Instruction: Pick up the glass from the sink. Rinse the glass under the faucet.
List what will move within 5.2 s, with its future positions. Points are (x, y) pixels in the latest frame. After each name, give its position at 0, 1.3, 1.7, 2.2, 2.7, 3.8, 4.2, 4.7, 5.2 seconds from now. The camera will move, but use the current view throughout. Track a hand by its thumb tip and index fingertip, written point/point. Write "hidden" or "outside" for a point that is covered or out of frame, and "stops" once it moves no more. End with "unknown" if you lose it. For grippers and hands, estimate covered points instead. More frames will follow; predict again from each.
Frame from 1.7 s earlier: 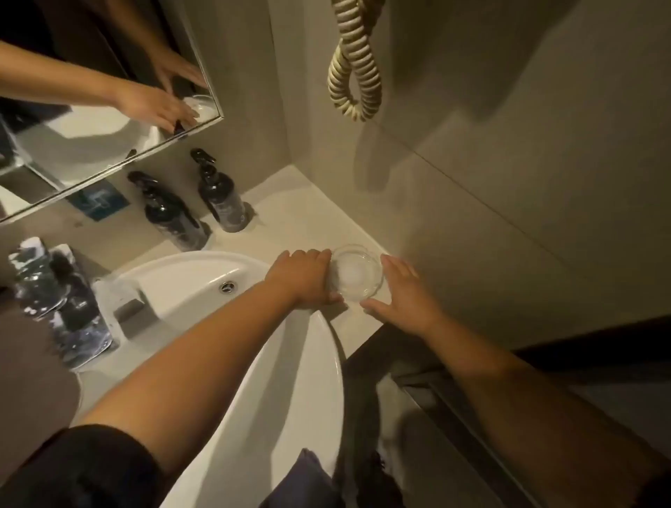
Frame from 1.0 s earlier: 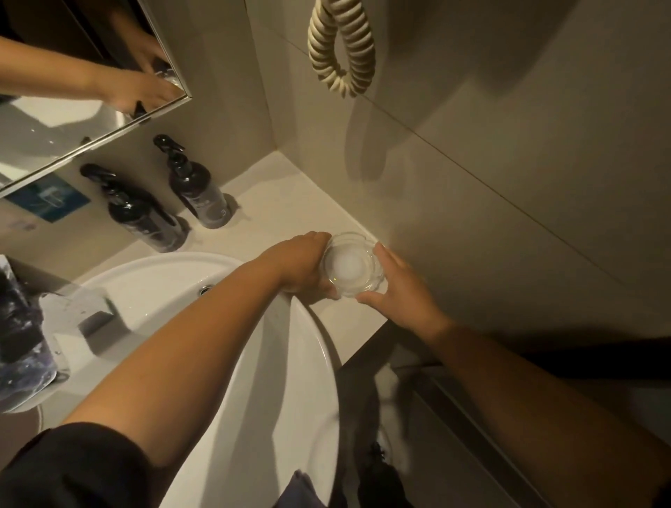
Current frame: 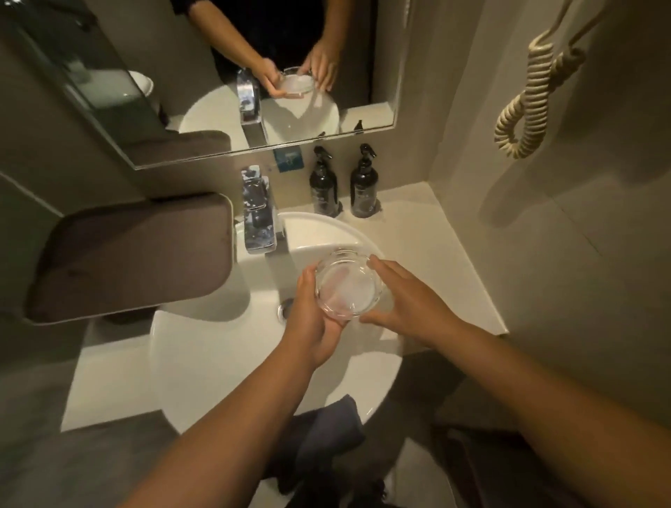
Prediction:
clear round glass dish: (347, 284) (282, 280) (283, 277) (282, 276) (280, 278) (289, 283) (291, 287) (286, 286) (280, 276)
chrome faucet lever: (254, 188) (261, 179) (259, 174) (258, 171) (267, 175) stops
left hand: (324, 265)/(341, 260) (243, 275)/(269, 269) (244, 271)/(273, 266) (243, 271)/(274, 262) (259, 270)/(266, 266) (262, 273)/(268, 287) (267, 274)/(266, 286) (272, 297)/(285, 291) (268, 287)/(277, 279)
right hand: (357, 317)/(368, 253) (271, 197)/(246, 185) (276, 192)/(252, 188) (272, 185)/(253, 188) (307, 226)/(317, 205) (297, 265)/(290, 268) (301, 282)/(289, 275) (306, 276)/(290, 260) (295, 271)/(281, 252)

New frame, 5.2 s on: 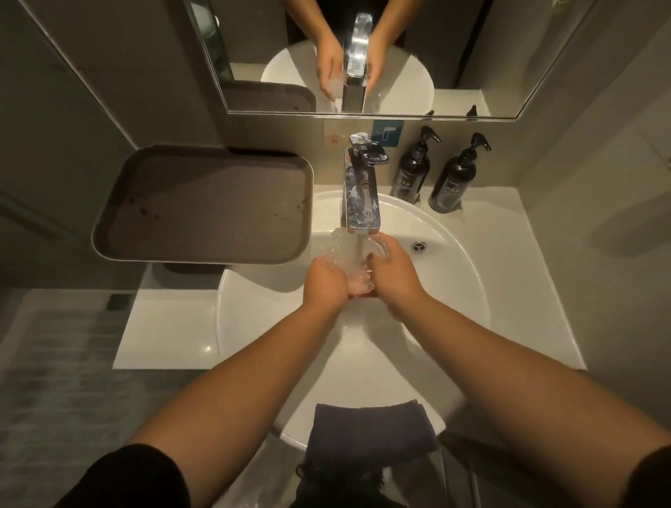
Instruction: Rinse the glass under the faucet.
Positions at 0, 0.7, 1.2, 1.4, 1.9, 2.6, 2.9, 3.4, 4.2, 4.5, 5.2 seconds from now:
clear round glass dish: (353, 262) (357, 264) (350, 260) (358, 264) (361, 266) (350, 274) (349, 276) (345, 276) (342, 285) (347, 300) (316, 302)
left hand: (337, 271)/(345, 264) (340, 263)/(353, 283) (343, 243)/(351, 241) (352, 259)/(357, 254) (341, 243)/(356, 252) (341, 266)/(341, 269) (337, 267)/(337, 271) (333, 266)/(333, 270) (333, 271)/(340, 276) (334, 280)/(339, 296) (289, 284)/(303, 278)
right hand: (371, 260)/(360, 236) (367, 233)/(371, 258) (344, 247)/(348, 238) (376, 243)/(363, 248) (374, 178)/(346, 142) (378, 200)/(356, 155) (380, 209)/(363, 161) (388, 230)/(380, 179) (352, 278)/(347, 284) (359, 287)/(358, 294) (334, 331)/(324, 313)

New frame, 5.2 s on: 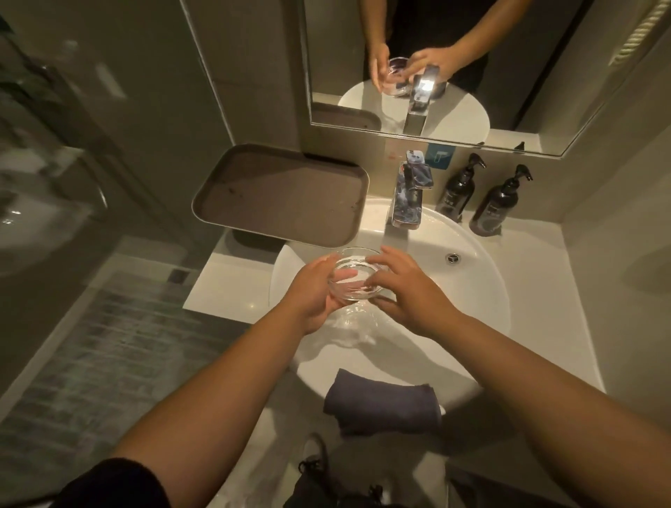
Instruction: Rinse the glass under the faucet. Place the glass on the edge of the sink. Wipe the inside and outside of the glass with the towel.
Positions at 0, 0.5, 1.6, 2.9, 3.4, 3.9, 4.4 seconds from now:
clear round glass dish: (356, 273) (294, 281) (225, 287) (218, 286) stops
dark blue towel: (382, 403) (382, 403) (382, 403) (386, 401) (364, 397) (360, 388) (275, 337)
left hand: (337, 257)/(349, 256) (266, 269)/(279, 267) (199, 283)/(198, 281) (379, 439)/(378, 381) (353, 418)/(361, 401) (324, 394)/(329, 383) (215, 321)/(215, 313)
right hand: (367, 301)/(362, 285) (319, 267)/(319, 281) (248, 288)/(248, 273) (383, 441)/(388, 388) (389, 418)/(378, 404) (359, 434)/(357, 422) (237, 336)/(237, 336)

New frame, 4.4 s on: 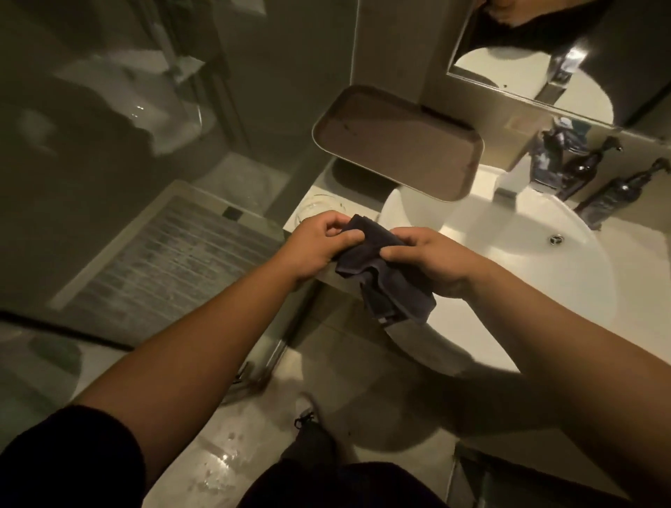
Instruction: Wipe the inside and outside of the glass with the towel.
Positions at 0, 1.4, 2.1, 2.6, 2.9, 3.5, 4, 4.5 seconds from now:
dark blue towel: (383, 270) (332, 230) (331, 231) (336, 233) (336, 234) (328, 233) stops
left hand: (361, 233)/(358, 227) (337, 230)/(305, 202) (327, 235)/(307, 199) (317, 227)/(309, 209) (321, 235)/(309, 210) stops
right hand: (380, 251)/(372, 254) (332, 227)/(322, 226) (333, 227)/(322, 228) (338, 224)/(318, 222) (335, 225)/(315, 222) (316, 224)/(314, 224) (319, 227)/(319, 228) (320, 228)/(321, 230)

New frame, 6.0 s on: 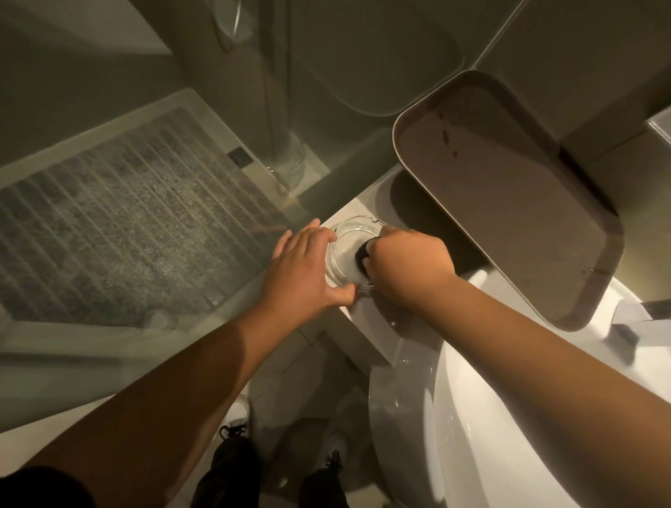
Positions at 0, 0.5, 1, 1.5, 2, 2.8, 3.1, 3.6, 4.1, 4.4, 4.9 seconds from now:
clear round glass dish: (360, 252) (358, 253) (355, 254) (341, 262) (342, 260) (360, 247) (366, 231) (381, 249) (384, 175) (387, 211) (399, 219)
dark blue towel: (367, 262) (370, 282) (382, 267) (382, 260) (385, 274) (412, 252) (406, 271) (428, 254) (419, 284) (453, 238) (433, 275)
left hand: (348, 288)/(331, 239) (345, 286)/(330, 238) (347, 284)/(328, 235) (332, 297)/(314, 245) (331, 301)/(312, 250) (347, 187)/(357, 213) (332, 179)/(350, 207) (358, 191)/(376, 216) (333, 125)/(357, 158) (342, 166)/(364, 192) (347, 179)/(375, 201)
right hand: (370, 267)/(377, 268) (350, 269)/(355, 278) (375, 218)/(371, 225) (364, 207)/(360, 222) (364, 248)/(368, 241) (390, 217)/(383, 202) (411, 232)/(401, 220) (409, 210)/(395, 181) (442, 239)/(420, 236) (474, 171)/(436, 159) (470, 218)/(469, 182)

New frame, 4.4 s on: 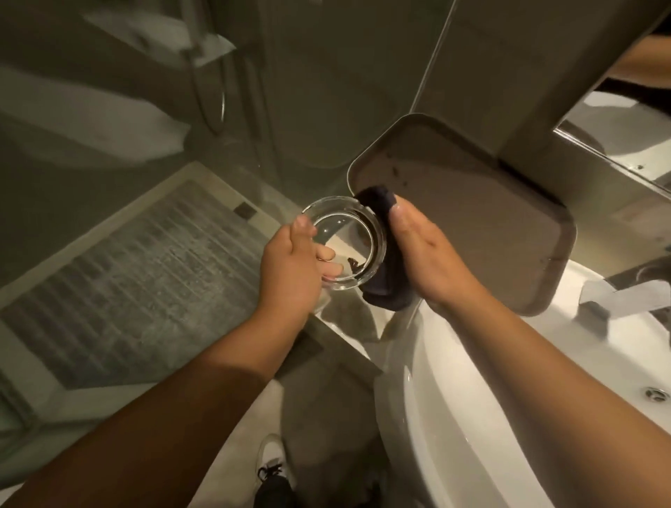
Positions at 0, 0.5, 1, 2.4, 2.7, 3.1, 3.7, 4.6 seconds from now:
clear round glass dish: (340, 242) (349, 247) (368, 259) (371, 253) (361, 228) (369, 236) (367, 226) (299, 279)
dark blue towel: (388, 255) (380, 285) (415, 255) (425, 256) (405, 249) (415, 257) (379, 276) (360, 284)
left hand: (298, 216)/(321, 231) (301, 225)/(329, 236) (352, 203)/(360, 225) (361, 202)/(362, 224) (336, 184)/(346, 213) (346, 196)/(356, 217) (327, 192)/(346, 215) (264, 249)/(279, 268)
right hand: (387, 204)/(365, 198) (394, 237)/(394, 210) (389, 227)/(376, 196) (391, 218)/(379, 199) (393, 206)/(386, 182) (398, 217)/(390, 190) (404, 236)/(403, 214) (358, 264)/(358, 266)

